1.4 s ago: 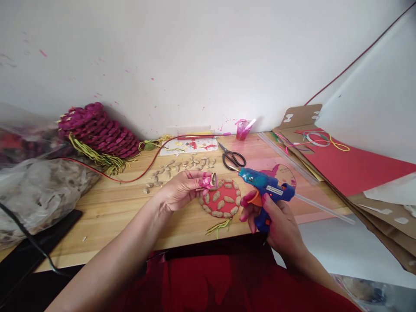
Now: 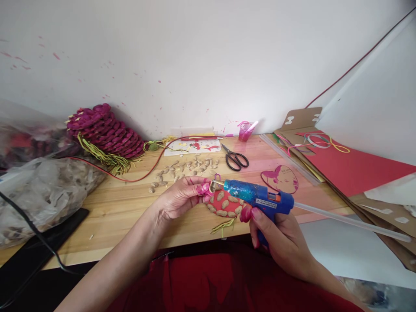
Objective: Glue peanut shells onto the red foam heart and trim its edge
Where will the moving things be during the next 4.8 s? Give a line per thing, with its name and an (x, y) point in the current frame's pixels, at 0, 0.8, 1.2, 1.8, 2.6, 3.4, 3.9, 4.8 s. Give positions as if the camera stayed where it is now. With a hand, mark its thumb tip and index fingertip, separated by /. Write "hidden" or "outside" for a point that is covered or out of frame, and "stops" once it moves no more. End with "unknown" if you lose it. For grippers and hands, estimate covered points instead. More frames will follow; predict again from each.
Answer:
blue hot glue gun: (260, 199) (258, 197) (259, 197) (258, 197) (257, 205) (258, 205) (259, 205) (268, 189)
peanut shell half: (213, 186) (213, 185) (212, 185) (211, 185) (210, 183) (210, 182) (211, 182) (227, 184)
left hand: (211, 187)/(211, 188) (209, 187)/(210, 187) (208, 186)/(210, 186) (208, 187)/(209, 186) (207, 185)/(207, 183) (207, 184)/(207, 184) (208, 184)/(208, 184) (227, 188)/(229, 190)
right hand: (253, 208)/(254, 239) (251, 205)/(251, 236) (252, 206)/(254, 240) (249, 206)/(252, 237) (248, 216)/(250, 240) (248, 216)/(253, 242) (249, 216)/(253, 241) (263, 192)/(252, 195)

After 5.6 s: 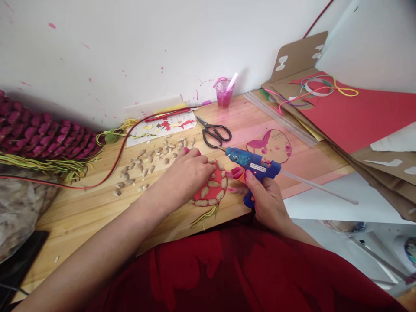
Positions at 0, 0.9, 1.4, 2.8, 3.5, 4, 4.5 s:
left hand: (209, 176)/(210, 177) (208, 174)/(209, 177) (198, 169)/(204, 172) (203, 172)/(208, 175) (202, 171)/(207, 176) (200, 169)/(206, 169) (201, 172)/(206, 173)
right hand: (243, 170)/(232, 173) (243, 172)/(233, 174) (244, 172)/(235, 175) (246, 169)/(234, 172) (246, 169)/(236, 172) (248, 170)/(240, 171) (248, 170)/(241, 172)

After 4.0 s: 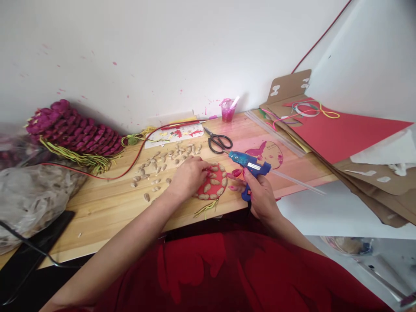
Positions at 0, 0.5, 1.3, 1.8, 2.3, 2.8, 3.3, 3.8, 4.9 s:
blue hot glue gun: (251, 166) (251, 165) (250, 165) (250, 165) (251, 166) (253, 165) (240, 178) (236, 182) (235, 181)
peanut shell half: (214, 182) (214, 182) (214, 182) (214, 182) (209, 178) (203, 173) (194, 166) (188, 174) (186, 175)
left hand: (204, 168)/(209, 170) (205, 172)/(209, 173) (206, 172)/(210, 178) (206, 172)/(210, 175) (215, 181)/(214, 186) (209, 177)/(213, 178) (192, 170)/(191, 177) (185, 175)/(186, 180) (181, 176)/(188, 175)
right hand: (243, 167)/(237, 170) (243, 168)/(238, 171) (242, 167)/(234, 172) (242, 168)/(235, 172) (243, 168)/(236, 172) (246, 168)/(238, 173) (233, 187)/(233, 208) (225, 194)/(227, 213) (224, 192)/(230, 212)

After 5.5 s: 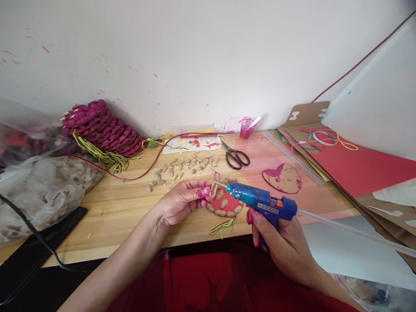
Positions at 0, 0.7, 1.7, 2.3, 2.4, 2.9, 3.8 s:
blue hot glue gun: (263, 203) (263, 203) (262, 208) (259, 211) (258, 211) (260, 212) (262, 211)
right hand: (254, 213)/(256, 238) (253, 212)/(255, 236) (252, 219)/(254, 242) (250, 222)/(256, 248) (250, 222)/(256, 248) (251, 222)/(258, 250) (253, 222)/(259, 250)

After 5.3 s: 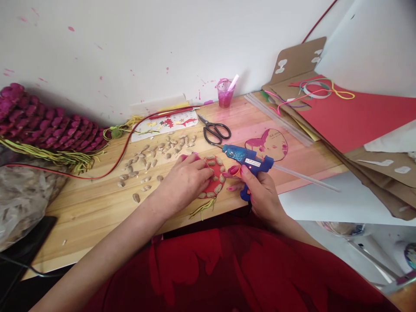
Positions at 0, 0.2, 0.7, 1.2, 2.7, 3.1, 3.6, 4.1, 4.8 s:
left hand: (212, 179)/(209, 183) (212, 179)/(212, 182) (212, 178)/(212, 182) (211, 178)/(209, 182) (210, 174)/(211, 180) (209, 173)/(212, 183) (209, 174)/(212, 182) (201, 187)/(210, 179) (213, 190)/(214, 182)

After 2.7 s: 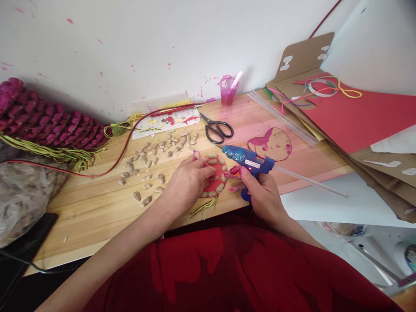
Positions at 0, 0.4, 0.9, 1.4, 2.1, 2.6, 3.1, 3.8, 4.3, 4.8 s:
left hand: (212, 173)/(213, 179) (211, 172)/(214, 182) (211, 174)/(214, 181) (203, 186)/(212, 178) (215, 190)/(216, 181) (221, 194)/(217, 183) (224, 197)/(217, 184) stops

